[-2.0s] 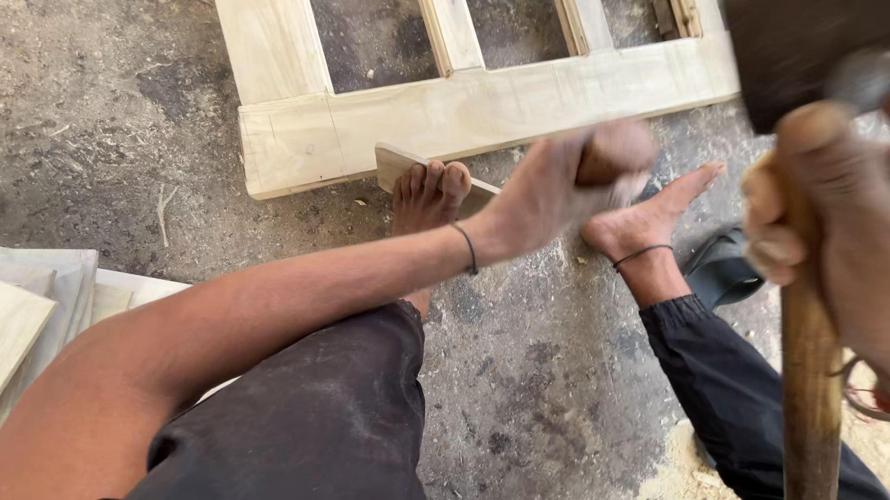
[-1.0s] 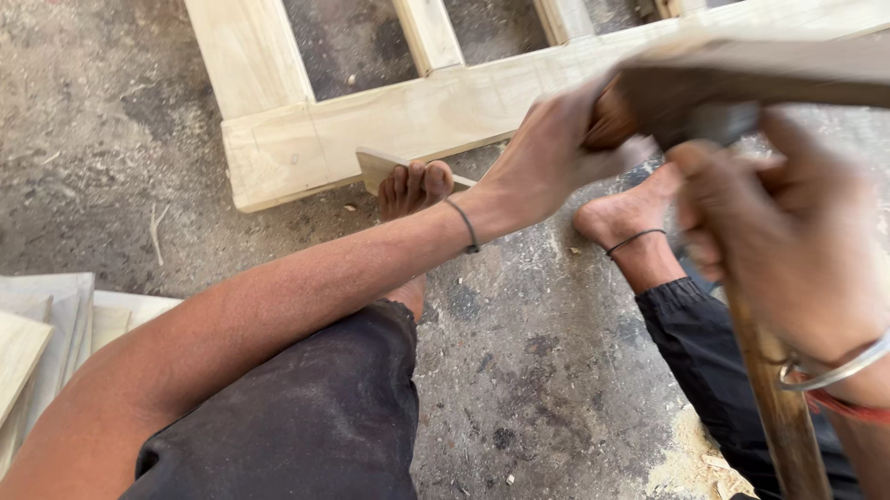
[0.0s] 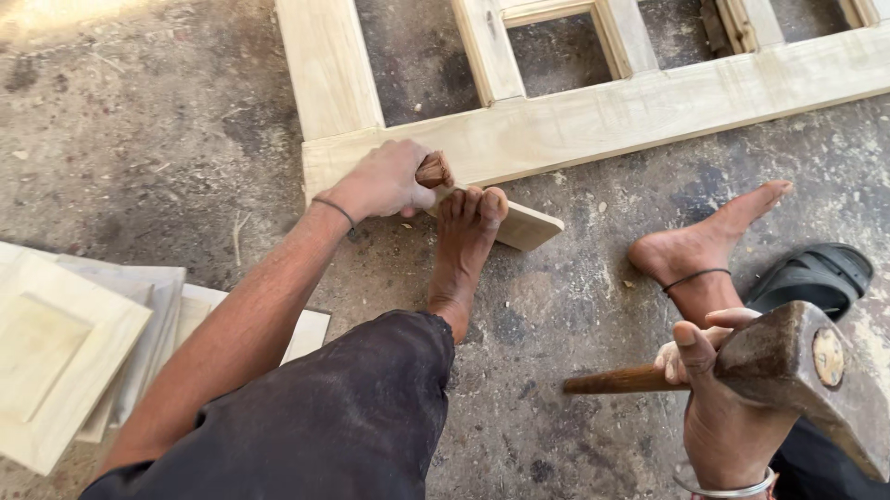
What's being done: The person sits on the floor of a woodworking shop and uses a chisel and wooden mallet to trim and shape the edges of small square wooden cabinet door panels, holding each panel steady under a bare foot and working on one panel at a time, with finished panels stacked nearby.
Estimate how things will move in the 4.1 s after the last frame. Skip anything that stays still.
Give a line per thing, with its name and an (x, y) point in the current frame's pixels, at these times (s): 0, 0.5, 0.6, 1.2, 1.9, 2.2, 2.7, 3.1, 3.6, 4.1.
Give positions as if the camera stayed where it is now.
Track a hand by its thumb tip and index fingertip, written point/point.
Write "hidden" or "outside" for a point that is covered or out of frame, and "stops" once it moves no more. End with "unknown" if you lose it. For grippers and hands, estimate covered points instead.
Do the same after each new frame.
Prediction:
wooden-handled metal hammer: (744, 365) (741, 355) (737, 353) (744, 363) (674, 355) (596, 359) (706, 363) (756, 365) stops
wooden-handled chisel: (428, 172) (446, 91) (451, 45) (393, 159) (336, 244) stops
square raised wooden panel: (494, 215) (496, 148) (519, 90) (501, 73) stops
square raised wooden panel: (39, 356) (39, 356) (39, 356) (39, 356) (39, 356) (39, 356) (43, 358) (54, 321) (474, 144) (528, 221)
left hand: (427, 200)/(425, 187) (474, 120)/(466, 103) (481, 74)/(470, 35) (458, 169)/(440, 145) (422, 258)/(412, 235) (392, 245)/(380, 225) (34, 254)/(23, 276) (39, 211)/(26, 229) (538, 89)/(526, 72) (536, 225)/(529, 213)
right hand: (682, 327)/(712, 320) (687, 316)/(712, 309) (690, 314)/(713, 310) (703, 332)/(734, 322) (652, 277)/(664, 278) (613, 243)/(621, 249) (726, 319)/(722, 333) (724, 323)/(739, 331) (716, 325)/(734, 328) (726, 318)/(738, 329)

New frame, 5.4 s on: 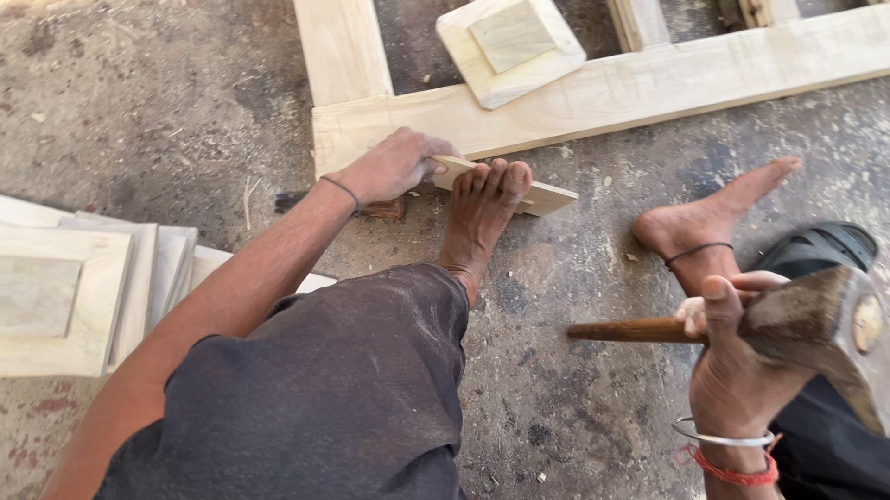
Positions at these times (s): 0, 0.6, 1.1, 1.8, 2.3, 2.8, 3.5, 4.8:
wooden-handled metal hammer: (751, 324) (748, 318) (723, 315) (737, 318) (726, 318) (722, 317) (713, 266) (725, 46)
wooden-handled chisel: (348, 206) (342, 205) (375, 103) (536, 76) (532, 107) (532, 118) (531, 101) (572, 110)
left hand: (443, 170)/(456, 167) (367, 221)/(380, 198) (399, 74)/(383, 56) (546, 53)/(539, 59) (553, 75)/(551, 83) (560, 93)/(558, 88) (600, 111)/(585, 107) (652, 140)/(638, 122)
right hand: (718, 276)/(734, 284) (723, 276)/(731, 291) (687, 276)/(706, 283) (698, 281)/(717, 287) (689, 277)/(705, 286) (682, 282)/(707, 285) (673, 237)/(683, 221) (644, 78)/(686, 50)

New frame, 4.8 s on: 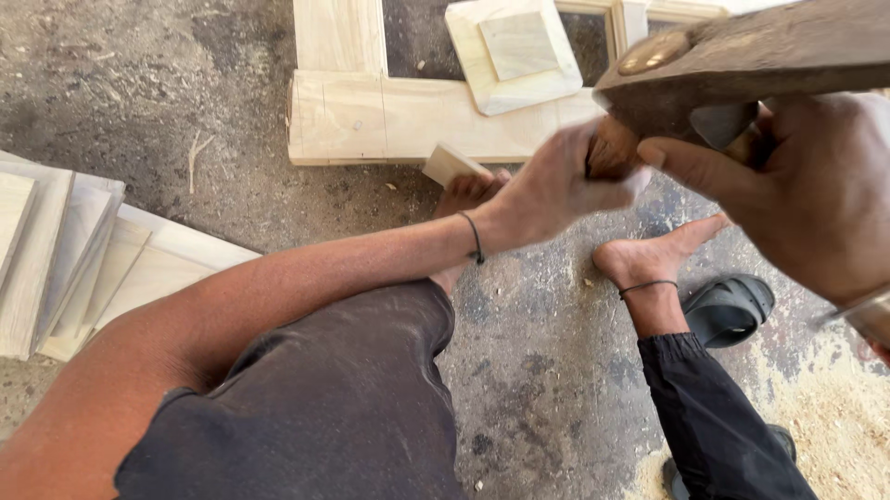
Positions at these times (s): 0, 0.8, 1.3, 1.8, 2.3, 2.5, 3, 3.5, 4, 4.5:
wooden-handled metal hammer: (751, 125) (787, 168) (811, 220) (817, 248) (769, 294) (775, 344) (780, 351) (809, 389) (759, 347) (700, 331)
wooden-handled chisel: (606, 153) (640, 163) (656, 164) (676, 175) (629, 232) (670, 177) (688, 189) (702, 210) (670, 151) (526, 41)
left hand: (646, 186)/(633, 165) (664, 205)/(667, 155) (663, 210)/(683, 142) (684, 212)/(707, 128) (640, 262)/(655, 221) (682, 218)/(694, 139) (694, 213)/(721, 151) (707, 243)/(738, 174) (690, 193)/(700, 138) (537, 16)/outside
right hand: (677, 137)/(707, 115) (676, 156)/(694, 139) (737, 209)/(746, 211) (740, 232)/(735, 254) (720, 252)/(716, 295) (788, 258)/(768, 310) (803, 287)/(766, 338) (798, 284)/(773, 323) (756, 298)/(731, 343) (670, 319)/(698, 295)

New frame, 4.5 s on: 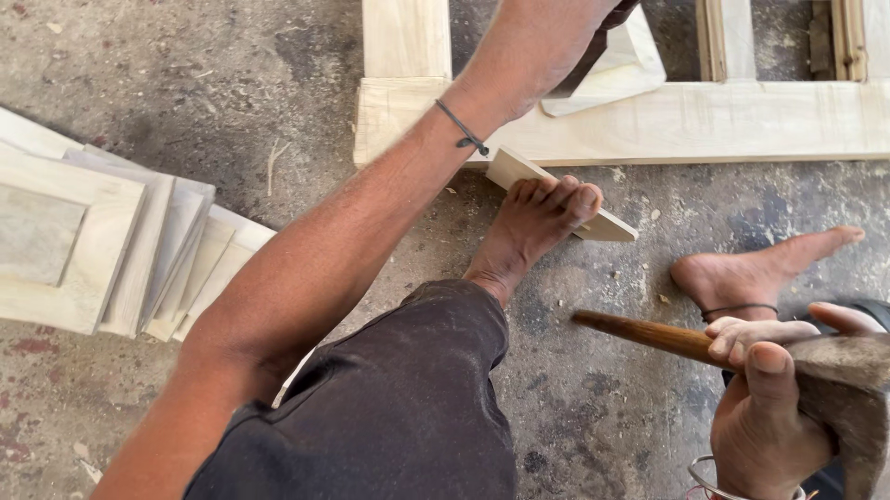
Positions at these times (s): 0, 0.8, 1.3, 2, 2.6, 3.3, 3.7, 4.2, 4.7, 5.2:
wooden-handled metal hammer: (807, 368) (816, 363) (820, 360) (822, 303) (733, 192) (795, 299) (795, 206) (809, 184) (824, 170) (712, 166)
wooden-handled chisel: (601, 35) (660, 71) (667, 79) (661, 111) (648, 106) (653, 95) (632, 88) (605, 95) (591, 65) (510, 76)
left hand: (614, 6)/outside (703, 120)/(708, 59) (709, 136)/(727, 63) (689, 176)/(706, 58) (679, 169)/(706, 82) (695, 154)/(714, 57) (667, 140)/(694, 39) (643, 146)/(652, 91) (634, 116)/(633, 74) (565, 47)/(551, 38)
right hand: (767, 350)/(806, 324) (783, 345)/(812, 323) (785, 343)/(813, 328) (852, 276)/(775, 274) (774, 203)/(725, 234) outside/(791, 231) (880, 164)/(765, 221) (840, 171)/(742, 197) outside/(776, 153) (731, 119)/(683, 174)

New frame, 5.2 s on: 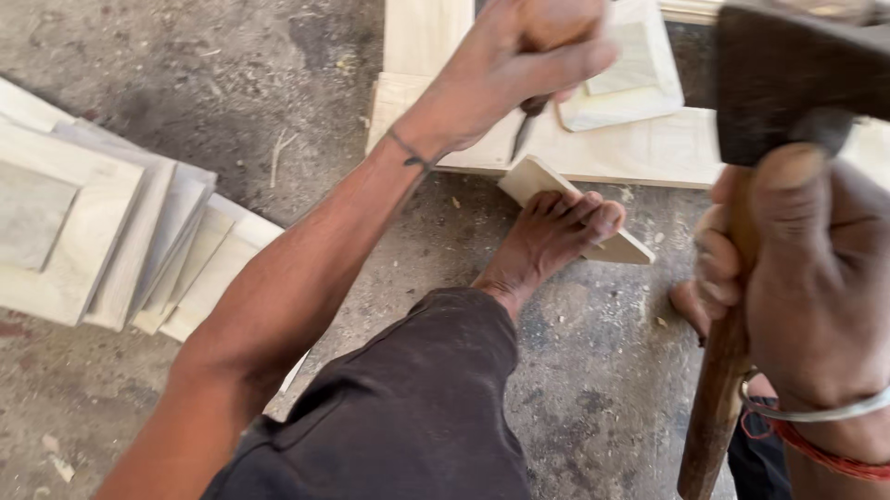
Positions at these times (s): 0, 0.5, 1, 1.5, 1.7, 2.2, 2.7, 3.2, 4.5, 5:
wooden-handled metal hammer: (751, 208) (793, 225) (766, 212) (813, 196) (819, 181) (819, 155) (780, 247) (782, 449) (808, 429) (815, 439)
wooden-handled chisel: (540, 90) (572, 92) (535, 125) (544, 84) (543, 80) (544, 75) (499, 97) (471, 179) (401, 223) (430, 218)
square raised wooden panel: (577, 210) (577, 210) (577, 210) (577, 210) (577, 210) (577, 210) (577, 210) (584, 213) (510, 213) (542, 221)
left hand: (602, 68)/(585, 56) (653, 71)/(639, 59) (590, 117)/(579, 96) (612, 48)/(585, 75) (599, 44)/(581, 69) (591, 31)/(583, 59) (561, 48)/(548, 56) (533, 163)/(522, 160) (448, 235)/(470, 173) (467, 235)/(512, 180)
right hand: (784, 167)/(714, 211) (882, 179)/(739, 199) (775, 107)/(724, 151) (825, 174)/(787, 248) (854, 186)/(786, 167) (876, 90)/(771, 135) (719, 224)/(727, 273) (746, 400)/(730, 408) (797, 375)/(780, 392) (807, 383)/(786, 416)

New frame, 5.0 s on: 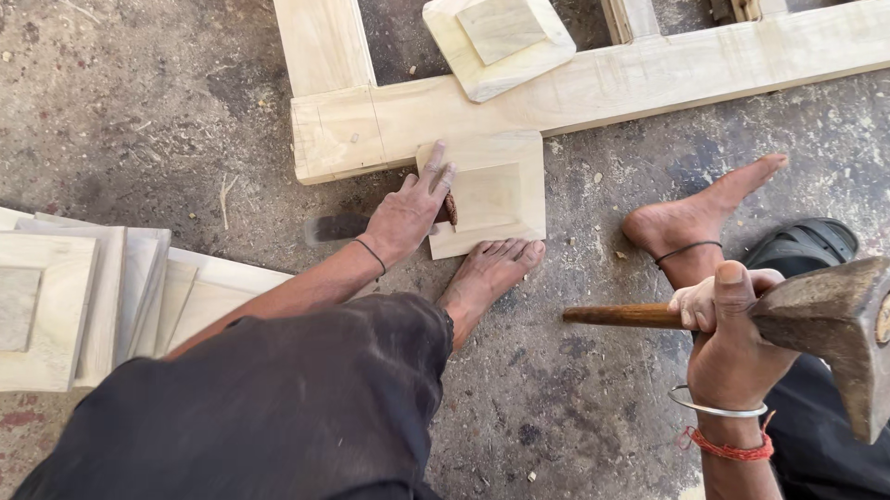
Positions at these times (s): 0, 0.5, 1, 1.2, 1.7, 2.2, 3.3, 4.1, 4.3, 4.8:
wooden-handled metal hammer: (758, 315) (764, 313) (764, 319) (763, 320) (759, 317) (764, 319) (771, 322) (772, 325) (768, 323) (740, 307)
wooden-handled chisel: (387, 221) (395, 252) (479, 239) (478, 214) (481, 230) hidden (415, 176) (476, 163) (448, 181) (451, 170)
square raised wooden panel: (484, 193) (480, 190) (484, 184) (484, 183) (484, 183) (491, 170) (529, 172) (514, 211) (496, 215) (496, 212)
left hand: (426, 227)/(450, 165) (476, 247)/(477, 203) (482, 235)/(497, 202) (462, 219)/(470, 186) (488, 233)/(491, 198) (469, 226)/(474, 206) (502, 175)/(520, 157) (475, 175)/(483, 151) (452, 191)/(462, 159) (456, 192)/(456, 159)
right hand: (736, 266)/(731, 303) (736, 259)/(730, 300) (742, 267)/(734, 298) (743, 268)/(733, 301) (737, 262)/(729, 295) (742, 263)/(734, 296) (752, 267)/(745, 295) (756, 269)/(751, 297) (751, 268)/(746, 296) (719, 255)/(714, 281)

